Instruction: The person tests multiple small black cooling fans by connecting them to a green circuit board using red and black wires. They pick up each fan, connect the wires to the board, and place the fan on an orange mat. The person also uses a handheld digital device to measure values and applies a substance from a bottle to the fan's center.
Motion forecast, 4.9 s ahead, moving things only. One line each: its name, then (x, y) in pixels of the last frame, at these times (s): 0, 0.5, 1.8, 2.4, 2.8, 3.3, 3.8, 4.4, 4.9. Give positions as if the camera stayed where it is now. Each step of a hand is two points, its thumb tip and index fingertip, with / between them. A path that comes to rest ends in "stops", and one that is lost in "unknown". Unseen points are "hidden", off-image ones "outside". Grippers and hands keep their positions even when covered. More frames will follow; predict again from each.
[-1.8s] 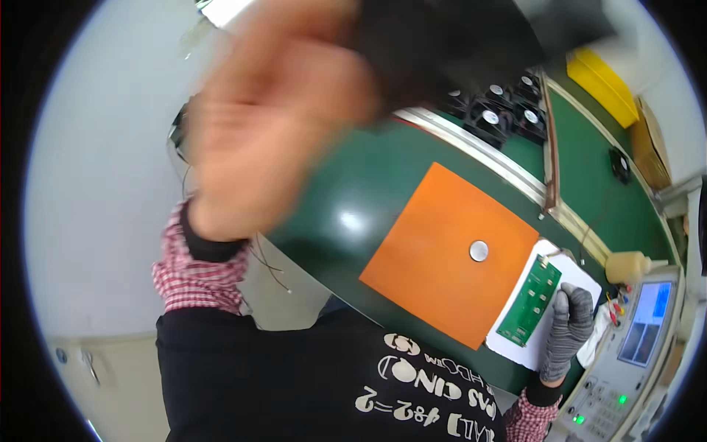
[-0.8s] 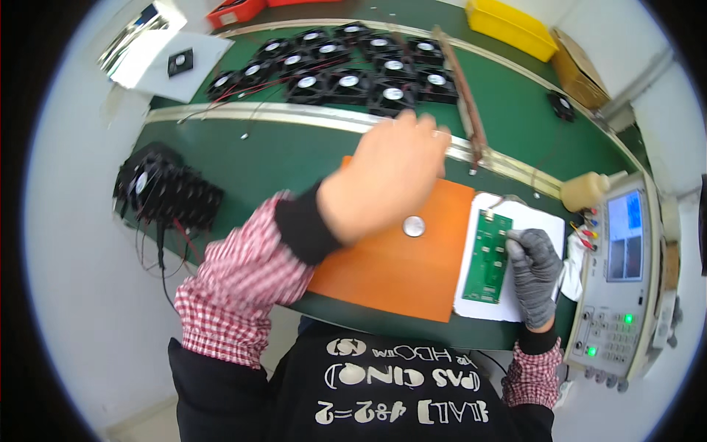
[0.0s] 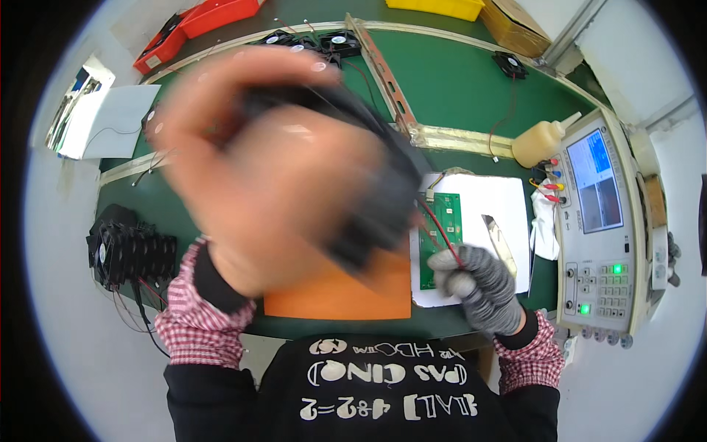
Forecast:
black cooling fan: (348, 177) (382, 252) (536, 82) stops
black cooling fan: (321, 66) (321, 66) (346, 70) (396, 254) (357, 232) (366, 233) (373, 242) (492, 61) (492, 61)
black cooling fan: (321, 97) (321, 97) (321, 97) (321, 97) (321, 97) (321, 97) (321, 97) (359, 92) (349, 231)
left hand: (380, 181)/(344, 114) (367, 249)/(372, 195) (362, 121)/(357, 117) (351, 278)/(362, 288) (302, 251)/(307, 250) (342, 276)/(352, 234) (363, 282)/(381, 212) (373, 109)/(359, 59) (328, 236)/(361, 196)
right hand: (452, 295)/(450, 247) (457, 228)/(457, 220) (470, 225)/(481, 202) (431, 276)/(440, 197) (446, 265)/(445, 246) (458, 229)/(453, 217) (450, 241)/(452, 226) (475, 218)/(487, 200) (475, 247)/(463, 233)

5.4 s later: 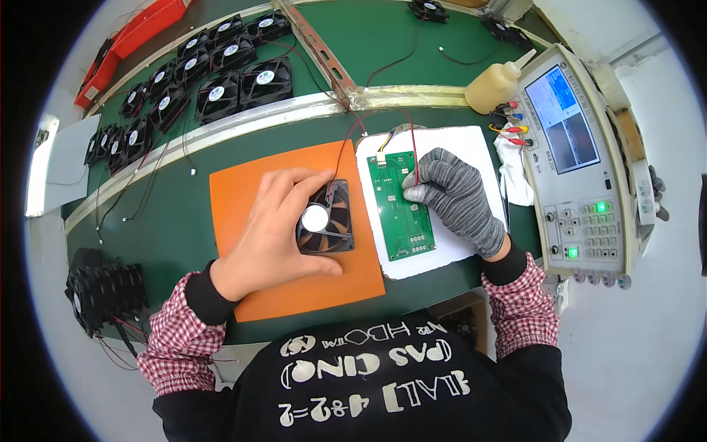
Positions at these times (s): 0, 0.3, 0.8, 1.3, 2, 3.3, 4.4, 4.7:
black cooling fan: (318, 218) (322, 227) (397, 40) (492, 15) stops
black cooling fan: (266, 81) (266, 81) (298, 151) (369, 287) (299, 228) (446, 8) stops
black cooling fan: (267, 25) (267, 25) (267, 25) (267, 25) (267, 25) (348, 115) (298, 235) (216, 371)
left hand: (330, 265)/(329, 172) (318, 256)/(318, 208) (351, 101)/(341, 8) (346, 317)/(389, 314) (277, 226)/(284, 169) (342, 148)/(359, 59) (316, 270)/(312, 192) (242, 399)/(279, 312)
right hand: (410, 194)/(412, 183) (409, 202)/(414, 190) (419, 189)/(426, 179) (389, 255)/(355, 225) (413, 197)/(411, 186) (384, 228)/(417, 140) (410, 195)/(398, 185) (408, 198)/(402, 191)

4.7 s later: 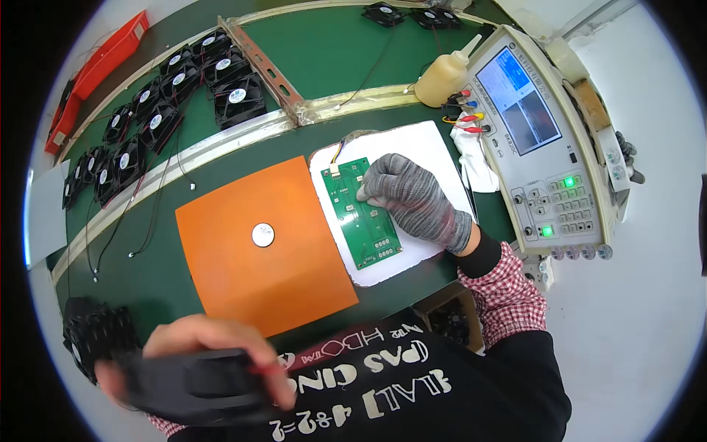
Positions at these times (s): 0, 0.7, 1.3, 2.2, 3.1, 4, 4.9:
black cooling fan: (199, 385) (327, 8) stops
black cooling fan: (239, 99) (221, 108) (162, 178) (257, 252) (309, 12) stops
black cooling fan: (224, 67) (224, 67) (224, 67) (224, 67) (226, 76) (280, 253) (287, 258)
left hand: (221, 406)/(243, 326) (246, 125)/(237, 73) (185, 211)/(197, 187) (288, 285)/(258, 203) (246, 86)/(227, 50) (301, 297)/(275, 207) (303, 290)/(285, 211)
right hand: (368, 202)/(361, 197) (389, 177)/(396, 151) (390, 190)/(370, 186) (371, 206)/(372, 191) (382, 183)/(393, 150) (369, 198)/(364, 187) (369, 201)/(383, 198)

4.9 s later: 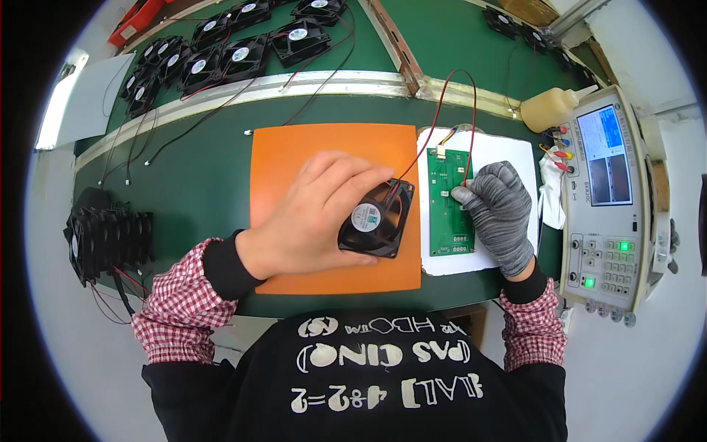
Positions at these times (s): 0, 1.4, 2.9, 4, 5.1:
black cooling fan: (370, 218) (69, 231) (65, 240) stops
black cooling fan: (298, 39) (298, 39) (298, 39) (485, 292) (370, 192)
left hand: (366, 256)/(392, 170) (83, 240)/(43, 185) (169, 225)/(158, 201) (409, 278)/(417, 267) (327, 199)/(336, 164)
right hand: (457, 193)/(471, 195) (520, 233)/(509, 209) (496, 225)/(492, 211) (477, 214)/(482, 186) (460, 191)/(465, 181)

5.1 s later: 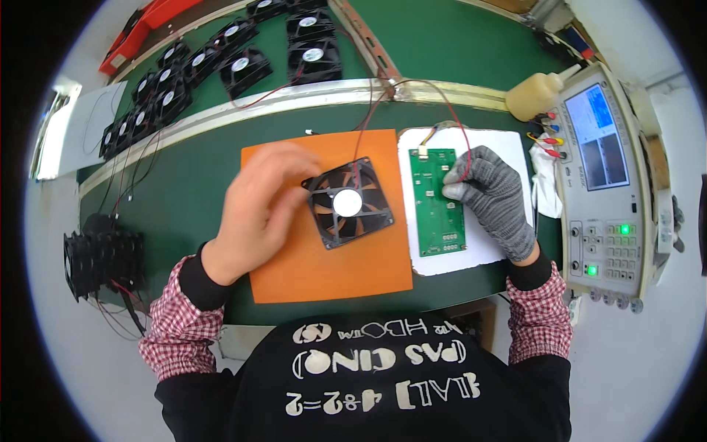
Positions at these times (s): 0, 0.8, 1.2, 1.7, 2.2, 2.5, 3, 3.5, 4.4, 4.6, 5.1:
black cooling fan: (347, 202) (266, 322) (492, 10) stops
black cooling fan: (314, 59) (314, 59) (344, 69) (303, 48) (336, 205) (347, 206) (331, 284) (444, 32) (530, 29) stops
black cooling fan: (242, 69) (242, 69) (242, 69) (242, 69) (242, 69) (242, 69) (242, 69) (242, 69) (265, 159) (347, 208) (323, 249)
left hand: (313, 212)/(317, 178) (295, 321)/(293, 255) (346, 80)/(341, 52) (267, 120)/(245, 103) (334, 220)/(331, 174) (350, 255)/(352, 159) (338, 316)/(332, 235) (370, 58)/outside (283, 187)/(273, 132) (351, 245)/(368, 165) (344, 274)/(325, 184)
right hand: (448, 190)/(451, 179) (441, 199)/(453, 190) (470, 174)/(476, 164) (410, 340)/(394, 325) (453, 183)/(448, 174) (444, 189)/(452, 183) (439, 196)/(450, 186) (466, 180)/(475, 170) (454, 186)/(453, 176) (441, 196)/(445, 186) (442, 198)/(447, 187)

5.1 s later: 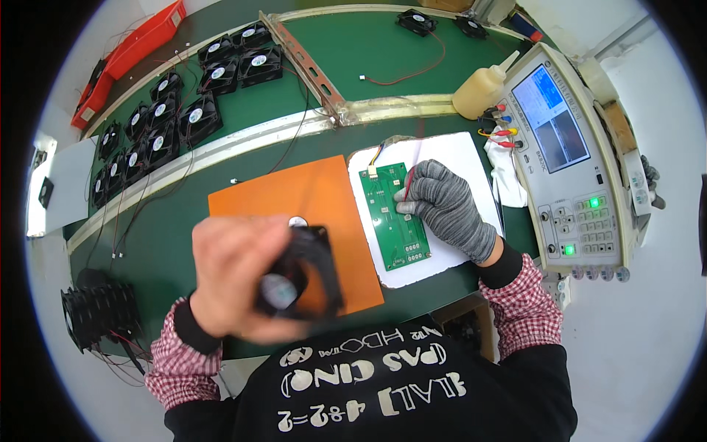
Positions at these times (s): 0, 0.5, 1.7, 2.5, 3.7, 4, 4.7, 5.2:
black cooling fan: (293, 278) (394, 11) stops
black cooling fan: (260, 64) (258, 75) (314, 227) (402, 239) (400, 35) stops
black cooling fan: (198, 117) (198, 117) (198, 117) (198, 117) (306, 237) (310, 237) (299, 338) (373, 26)
black cooling fan: (160, 145) (160, 145) (160, 145) (160, 145) (160, 145) (160, 145) (160, 145) (240, 114)
left hand: (312, 299)/(278, 222) (285, 76)/(276, 46) (311, 271)/(324, 194) (369, 245)/(341, 122) (314, 273)/(300, 200) (315, 283)/(314, 194) (306, 335)/(272, 330) (233, 153)/(233, 145)
right hand: (402, 212)/(405, 200) (425, 180)/(433, 159) (407, 204)/(395, 192) (407, 206)/(404, 200) (410, 196)/(404, 184) (411, 201)/(404, 194) (410, 208)/(398, 202) (416, 190)/(422, 168)

